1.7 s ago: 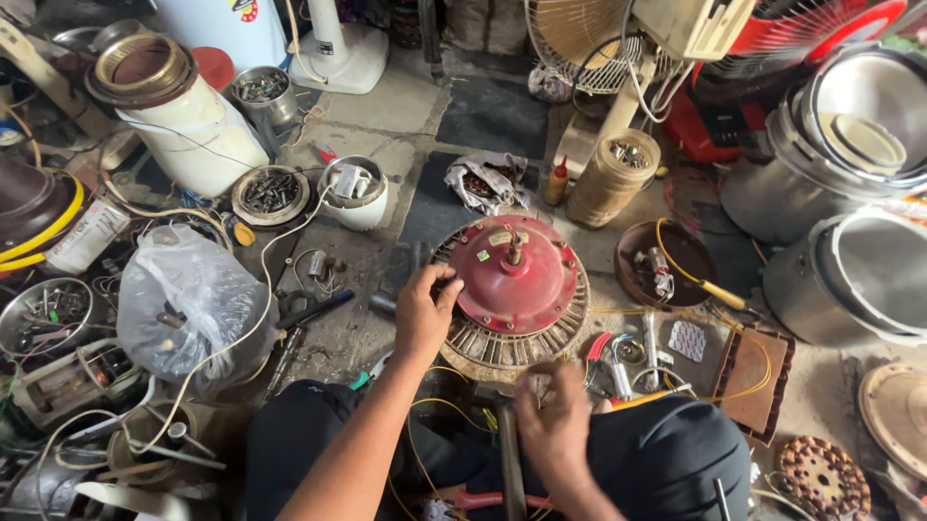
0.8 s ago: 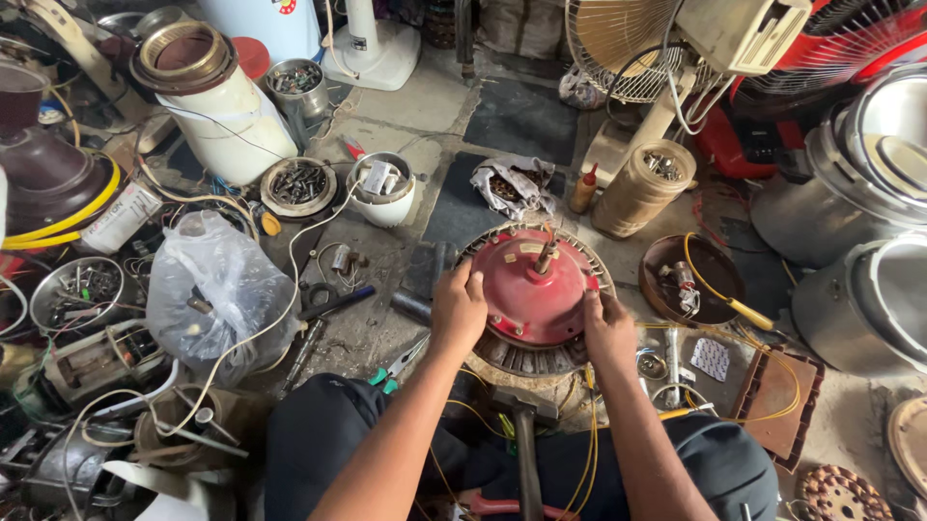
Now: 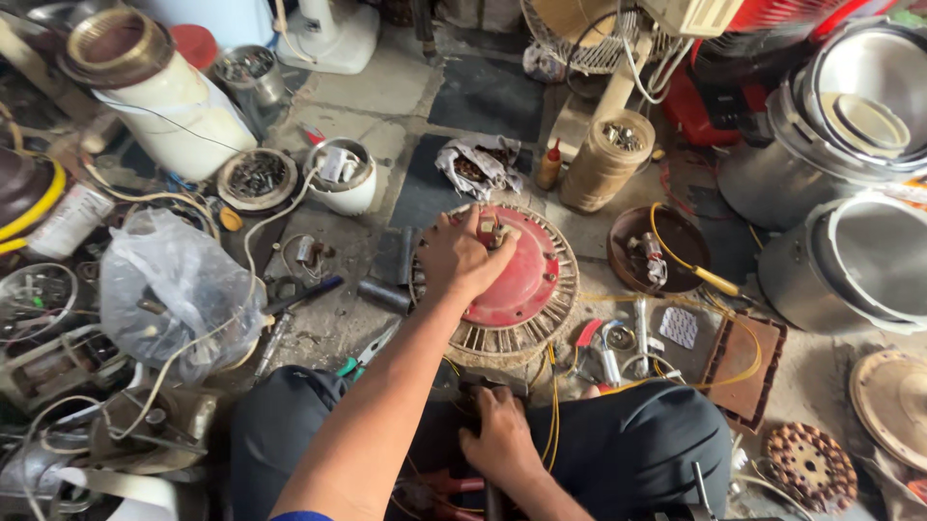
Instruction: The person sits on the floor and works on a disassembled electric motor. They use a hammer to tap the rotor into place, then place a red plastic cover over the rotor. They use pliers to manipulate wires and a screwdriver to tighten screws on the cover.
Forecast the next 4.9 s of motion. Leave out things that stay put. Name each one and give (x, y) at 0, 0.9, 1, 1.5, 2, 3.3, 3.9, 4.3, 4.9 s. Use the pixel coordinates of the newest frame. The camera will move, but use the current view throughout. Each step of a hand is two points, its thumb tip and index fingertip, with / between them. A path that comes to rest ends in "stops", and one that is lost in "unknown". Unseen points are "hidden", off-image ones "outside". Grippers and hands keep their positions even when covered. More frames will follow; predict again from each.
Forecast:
red ceiling fan motor: (501, 269) (255, 364) (255, 369) (268, 368) (280, 352) (509, 268) (493, 273) stops
hammer with steel pipe handle: (492, 437) (434, 410) (426, 402) (390, 377) (414, 386) (477, 447) (469, 438) stops
left hand: (517, 237)/(472, 203) (227, 355)/(280, 314) (224, 348)/(279, 309) (242, 344)/(290, 313) (243, 351)/(288, 321) (469, 234)/(468, 224) (439, 259)/(433, 252) (438, 253)/(436, 247) (434, 254)/(439, 246)
right hand: (468, 432)/(482, 389) (428, 467)/(435, 406) (408, 447)/(421, 404) (351, 402)/(372, 391) (381, 412)/(407, 398) (468, 464)/(470, 418) (551, 269)/(552, 259) (547, 279)/(559, 265) (554, 281)/(557, 270)

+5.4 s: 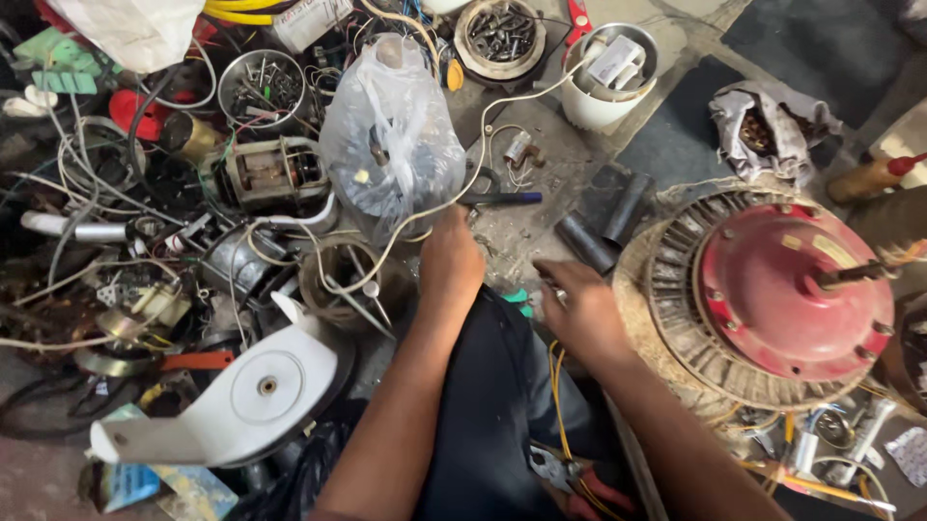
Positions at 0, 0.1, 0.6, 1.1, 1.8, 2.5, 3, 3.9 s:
red ceiling fan motor: (795, 291) (795, 291) (795, 291) (795, 291) (772, 285) (774, 283) (767, 283) (760, 281)
left hand: (465, 240)/(468, 212) (459, 240)/(456, 215) (473, 238)/(471, 228) (482, 237)/(480, 238) (504, 240)/(495, 226) (502, 249)/(495, 236) (567, 243)/(558, 232) (701, 227)/(705, 216)
right hand: (545, 291)/(541, 263) (507, 262)/(504, 233) (513, 243)/(522, 239) outside (863, 263)/(870, 248) (859, 264)/(855, 245) (858, 261)/(861, 248) (850, 316)/(869, 306)

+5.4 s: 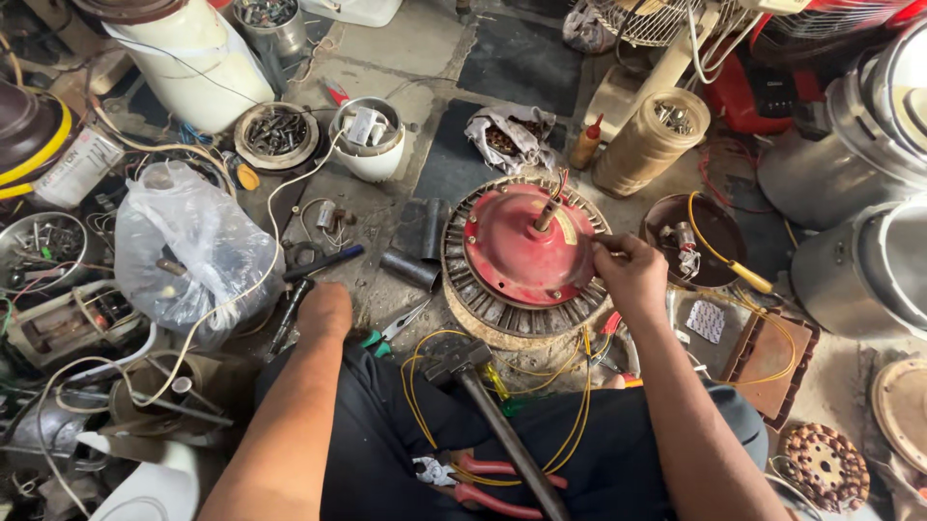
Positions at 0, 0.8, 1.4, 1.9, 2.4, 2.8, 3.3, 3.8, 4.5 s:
small metal screw: hidden hidden (490, 359) (492, 344) (496, 353) (498, 359) (502, 275) hidden hidden
left hand: (335, 301)/(339, 301) (360, 298)/(360, 293) (494, 362)/(486, 351) (488, 344)/(489, 336) (490, 350)/(496, 340) (492, 357)/(497, 352) (522, 306)/(457, 233) (520, 293)/(457, 226) (520, 291)/(459, 224)
right hand: (598, 246)/(600, 241) (617, 285)/(629, 277) (505, 363)/(503, 350) (514, 360)/(511, 349) (509, 364)/(507, 360) (508, 363)/(508, 358) (508, 274)/(509, 262) (498, 278)/(500, 266) (487, 282)/(510, 271)

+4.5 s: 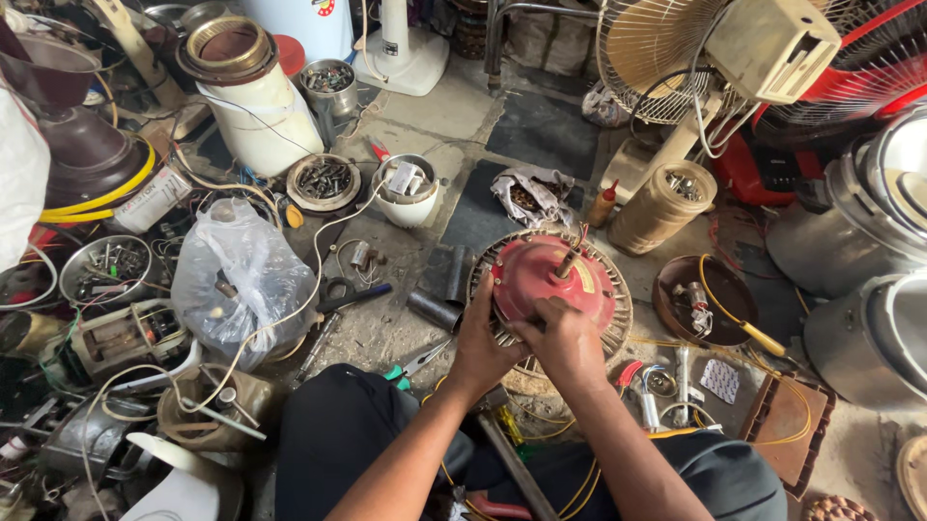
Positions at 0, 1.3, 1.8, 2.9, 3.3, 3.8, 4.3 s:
red ceiling fan motor: (552, 287) (550, 288) (551, 293) (555, 296) (552, 299) (558, 309) (403, 306)
hammer with steel pipe handle: (505, 452) (505, 452) (505, 452) (505, 452) (505, 452) (511, 488) (500, 436)
left hand: (539, 340)/(486, 273) (491, 286)/(485, 262) (495, 297)/(495, 275) (577, 267)/(576, 244) (581, 270)/(562, 256) (585, 283)/(564, 252) (369, 273)/(405, 261)
right hand: (509, 328)/(532, 320) (515, 324)/(521, 316) (511, 321)/(524, 316) (618, 305)/(623, 294) (615, 306)/(615, 295) (485, 471)/(500, 433) (493, 468)/(496, 412)

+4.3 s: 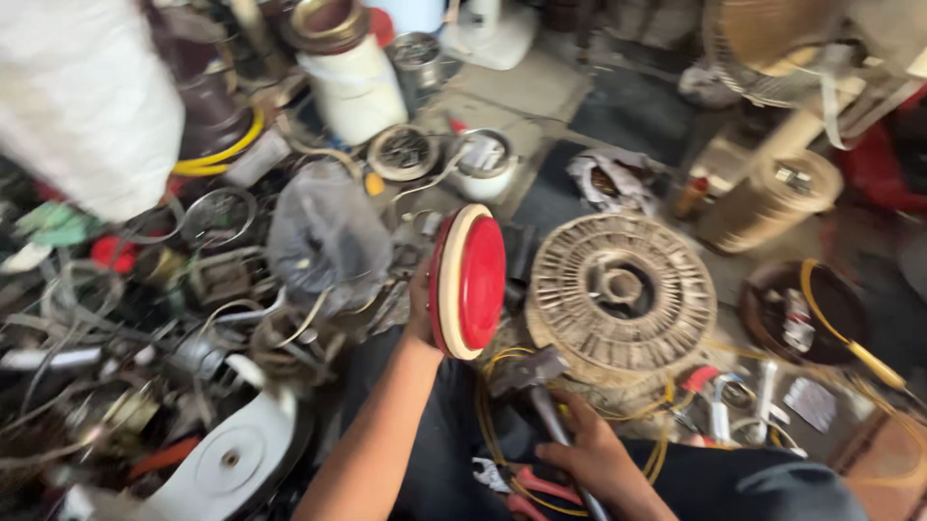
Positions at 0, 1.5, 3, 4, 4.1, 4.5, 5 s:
red ceiling fan motor: (466, 281) (496, 282) (618, 276) (618, 278) (613, 278) (622, 278) (624, 274)
hammer with steel pipe handle: (553, 423) (565, 430) (548, 450) stops
left hand: (436, 245)/(472, 236) (466, 244)/(498, 233) (604, 217)/(598, 206) (590, 218)/(589, 215) (590, 215)/(593, 207) (647, 253)/(644, 241) (655, 250)/(647, 232)
right hand: (542, 452)/(550, 398) (571, 454)/(568, 406) (686, 285)/(690, 277) (696, 280)/(698, 279) (651, 297)/(649, 293) (584, 321)/(589, 309) (582, 311)/(598, 307)

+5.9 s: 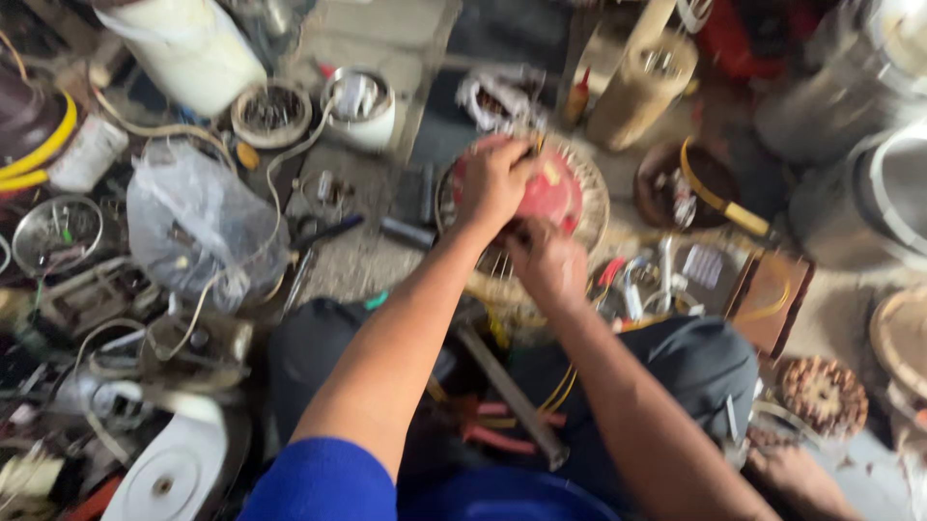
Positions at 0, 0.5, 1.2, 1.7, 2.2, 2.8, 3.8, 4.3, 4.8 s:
red-handled pliers: (485, 423) (485, 423) (485, 423) (485, 423) (494, 446) (464, 451) (443, 413) (431, 409) (449, 420)
metal bearing puller with T-handle: hidden (719, 486) (719, 486) (719, 486) (719, 486) (719, 486) (719, 486) outside hidden
left hand: (543, 159)/(538, 141) (458, 195)/(457, 199) (460, 181)/(452, 182) (436, 392)/(441, 379) (475, 437)/(491, 421) (463, 443)/(498, 419) (510, 454)/(516, 446) (526, 436)/(538, 429) (692, 481)/(696, 445)
right hand: (505, 240)/(517, 225) (565, 252)/(584, 238) (503, 343)/(505, 307) (586, 425)/(583, 397) (556, 445)/(547, 401) (626, 436)/(627, 405) (726, 437)/(729, 426) (726, 472)/(717, 450) (756, 375)/(762, 343)

